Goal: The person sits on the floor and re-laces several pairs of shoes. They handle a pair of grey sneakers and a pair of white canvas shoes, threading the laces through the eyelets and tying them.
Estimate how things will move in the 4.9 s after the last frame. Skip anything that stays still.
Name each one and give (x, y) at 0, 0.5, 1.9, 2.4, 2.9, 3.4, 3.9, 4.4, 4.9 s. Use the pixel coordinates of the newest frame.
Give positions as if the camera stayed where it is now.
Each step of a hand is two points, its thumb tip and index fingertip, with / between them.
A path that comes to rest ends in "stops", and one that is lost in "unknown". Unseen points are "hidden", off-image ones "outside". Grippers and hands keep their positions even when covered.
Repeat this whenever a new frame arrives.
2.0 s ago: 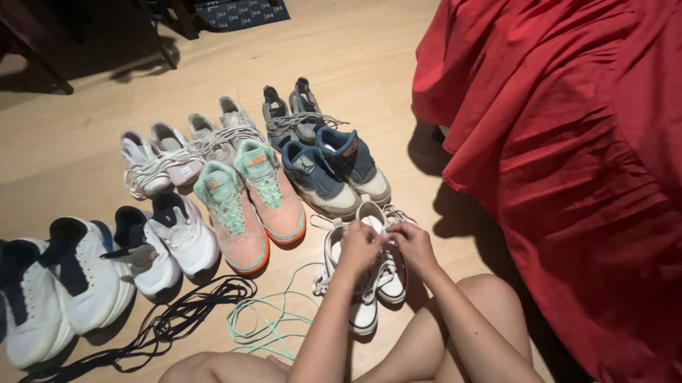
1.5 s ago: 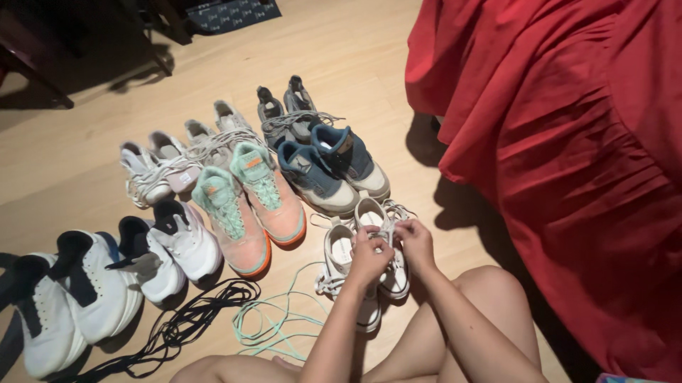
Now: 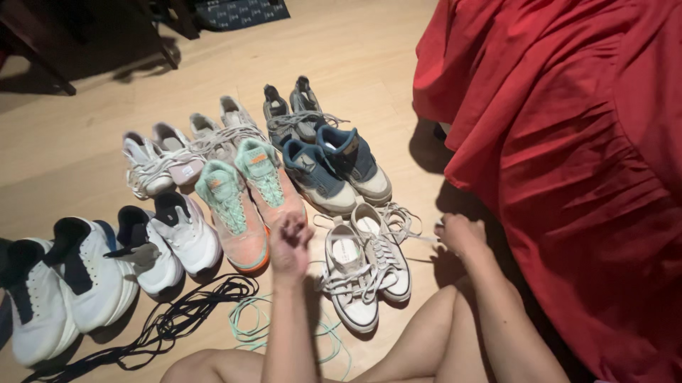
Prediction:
white canvas shoe: (382, 253) (383, 251) (324, 251) (320, 254) (342, 249) (326, 261) (335, 263) stops
white shoelace: (388, 249) (382, 262) (336, 268) (332, 263) (342, 262) (352, 280) (356, 285) (359, 267) (343, 275)
left hand: (286, 218)/(296, 223) (328, 248)/(329, 243) (331, 285)/(340, 290) (321, 290)/(326, 291) (303, 277)/(321, 260) (313, 273)/(335, 289) (333, 272)/(340, 299) (335, 285)/(336, 280) (340, 302)/(342, 268)
right hand: (436, 229)/(440, 224) (392, 230)/(384, 231) (346, 289)/(349, 284) (335, 294)/(341, 285) (347, 292)/(348, 288) (370, 314)/(370, 292) (365, 288)/(356, 276) (385, 260)/(392, 242) (361, 304)/(344, 289)

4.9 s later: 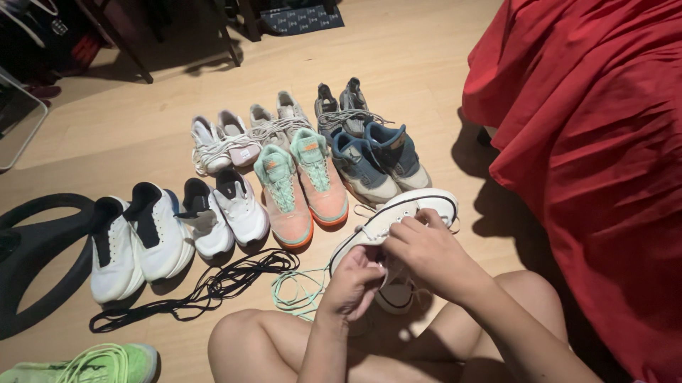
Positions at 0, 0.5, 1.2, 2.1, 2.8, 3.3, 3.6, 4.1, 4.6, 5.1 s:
white canvas shoe: (386, 230) (399, 223) (392, 216) (370, 209) (373, 207) (379, 206) (371, 204) (366, 213) (349, 217) (346, 209)
white shoelace: (390, 238) (411, 231) (396, 239) (382, 223) (380, 225) (391, 218) (391, 209) (393, 217) (395, 223) (374, 231)
left hand: (384, 264)/(386, 236) (405, 273)/(394, 241) (364, 243)/(372, 238) (344, 237)/(354, 223) (346, 238)/(356, 224) (354, 235)/(369, 221) (364, 230)/(370, 213) (364, 228)/(382, 212) (345, 230)/(366, 223) (329, 227)/(341, 207)
right hand: (405, 265)/(391, 249) (440, 222)/(442, 209) (415, 261)/(427, 271) (409, 233)/(411, 226) (386, 252)/(391, 244) (383, 244)/(389, 229) (391, 233)/(395, 232) (407, 219)/(416, 214) (427, 202)/(443, 204) (419, 253)/(432, 247)

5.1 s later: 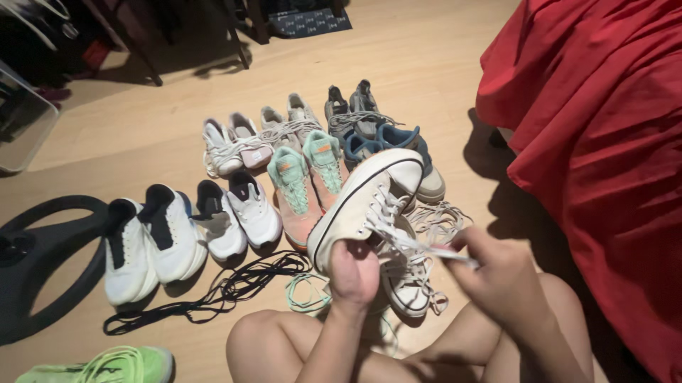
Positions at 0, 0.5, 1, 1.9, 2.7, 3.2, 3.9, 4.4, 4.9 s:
white canvas shoe: (364, 210) (394, 213) (385, 230) (395, 218) (375, 223) (385, 226) (364, 221) (377, 236) (388, 242)
white shoelace: (394, 232) (397, 239) (401, 238) (410, 243) (393, 226) (397, 233) (406, 228) (407, 246) (415, 246)
left hand: (347, 228)/(359, 208) (384, 230)/(393, 212) (364, 231)/(384, 207) (362, 226)/(388, 208) (359, 226)/(378, 204) (374, 239)/(395, 224) (356, 231)/(378, 225) (356, 234)/(380, 229) (376, 241)/(399, 231)
right hand: (442, 254)/(454, 248) (402, 294)/(393, 295) (463, 229)/(467, 214) (515, 265)/(511, 280) (411, 245)/(410, 233) (399, 251)/(402, 241) (471, 245)/(466, 243) (446, 228)/(455, 229) (433, 271)/(424, 251)

